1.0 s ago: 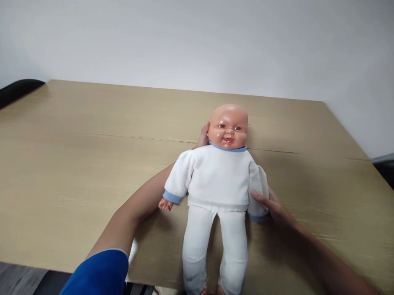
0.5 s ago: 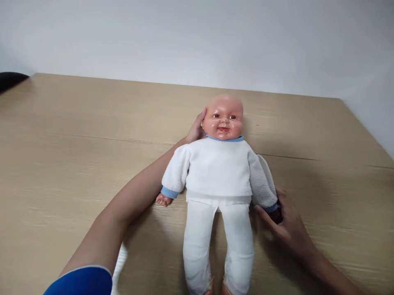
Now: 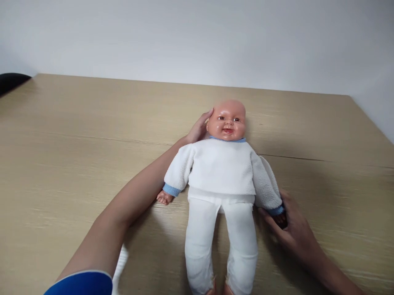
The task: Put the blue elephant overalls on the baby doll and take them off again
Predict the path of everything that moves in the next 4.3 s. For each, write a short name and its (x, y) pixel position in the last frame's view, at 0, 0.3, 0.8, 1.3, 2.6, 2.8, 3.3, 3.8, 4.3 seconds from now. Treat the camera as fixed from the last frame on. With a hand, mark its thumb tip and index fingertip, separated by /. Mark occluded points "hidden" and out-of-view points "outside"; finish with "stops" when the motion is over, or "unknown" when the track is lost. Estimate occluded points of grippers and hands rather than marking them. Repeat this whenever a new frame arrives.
baby doll in white outfit: (222, 184) (222, 183) (222, 183) (221, 184) (235, 205) stops
left hand: (215, 105)/(233, 115) (216, 106)/(232, 115) (216, 107)/(230, 113) (217, 107)/(231, 113) (267, 130)/(256, 135) unknown
right hand: (260, 209)/(264, 192) (261, 209)/(263, 192) (261, 209)/(264, 192) (261, 208)/(264, 191) (279, 189)/(280, 169) (311, 228)/(313, 205) outside (274, 294)/(271, 275) outside

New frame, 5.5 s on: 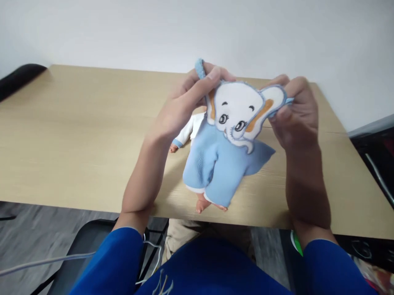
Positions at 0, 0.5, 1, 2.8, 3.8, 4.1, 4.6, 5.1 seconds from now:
blue elephant overalls: (227, 146) (207, 144) (206, 148) (218, 147) (224, 146) (230, 167) (216, 196) (213, 181)
right hand: (275, 113)/(271, 114) (225, 151)/(224, 130) (215, 154)/(214, 138) (229, 165)/(220, 150) (238, 177)/(219, 152) (235, 174)/(219, 149) (218, 203)/(220, 189) (216, 177)/(220, 174)

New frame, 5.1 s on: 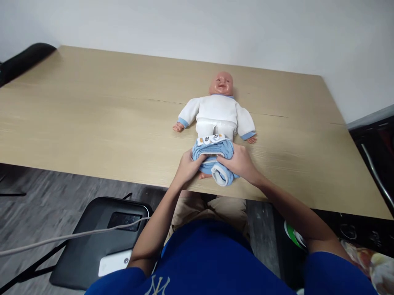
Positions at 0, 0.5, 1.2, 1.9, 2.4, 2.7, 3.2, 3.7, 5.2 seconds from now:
baby doll in white outfit: (217, 117) (218, 107) stops
blue elephant overalls: (215, 157) (216, 147) (212, 158) (218, 147) (223, 150) (225, 149) (226, 148) (226, 147) (229, 158)
left hand: (208, 154)/(206, 154) (204, 149)/(202, 147) (201, 161)/(202, 151) (198, 147)/(198, 133) (227, 143)/(223, 131) (232, 145)/(227, 136) (230, 145)/(232, 142) (230, 147)/(231, 143) (231, 155)/(235, 149)
right hand: (218, 156)/(221, 154) (219, 147)/(223, 147) (214, 158)/(210, 151) (227, 143)/(222, 134) (233, 142)/(230, 138) (234, 155)/(235, 157) (232, 160)/(234, 158) (236, 158)/(227, 151) (230, 160)/(231, 156)

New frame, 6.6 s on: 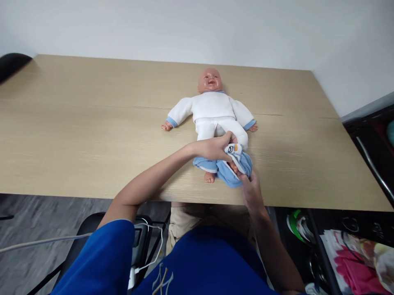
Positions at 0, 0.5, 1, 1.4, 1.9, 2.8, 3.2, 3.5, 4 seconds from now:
baby doll in white outfit: (214, 114) (214, 115) (214, 116) (214, 116) (213, 120) (214, 123) stops
blue elephant overalls: (228, 166) (229, 155) (224, 155) (220, 146) (215, 148) (214, 142) stops
left hand: (232, 163)/(233, 147) (226, 161)/(231, 146) (216, 163)/(214, 149) (206, 137)/(202, 136) (200, 132)/(196, 136) (197, 121)/(193, 128) (196, 121)/(196, 125) (192, 138)/(191, 132) (195, 122)/(192, 127)
right hand: (235, 170)/(232, 162) (239, 161)/(243, 153) (240, 162)/(244, 154) (235, 132)/(236, 134) (231, 134)/(232, 138) (231, 127)/(234, 131) (233, 124)/(227, 128) (231, 131)/(231, 133) (235, 125)/(234, 126)

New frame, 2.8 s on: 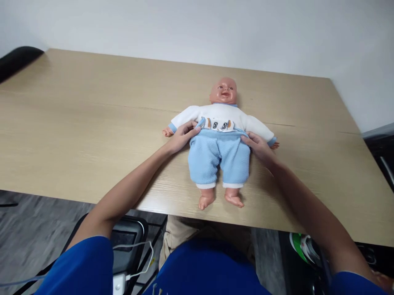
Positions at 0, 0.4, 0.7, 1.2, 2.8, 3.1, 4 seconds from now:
left hand: (203, 129)/(198, 134) (201, 129)/(201, 132) (196, 146)/(195, 139) (200, 129)/(196, 133) (195, 127)/(195, 132) (198, 129)/(199, 132) (200, 132)/(194, 135)
right hand: (238, 137)/(241, 141) (241, 134)/(234, 136) (238, 141)/(238, 143) (244, 135)/(242, 135) (241, 140)/(242, 138) (248, 138)/(249, 137) (241, 136)/(244, 143)

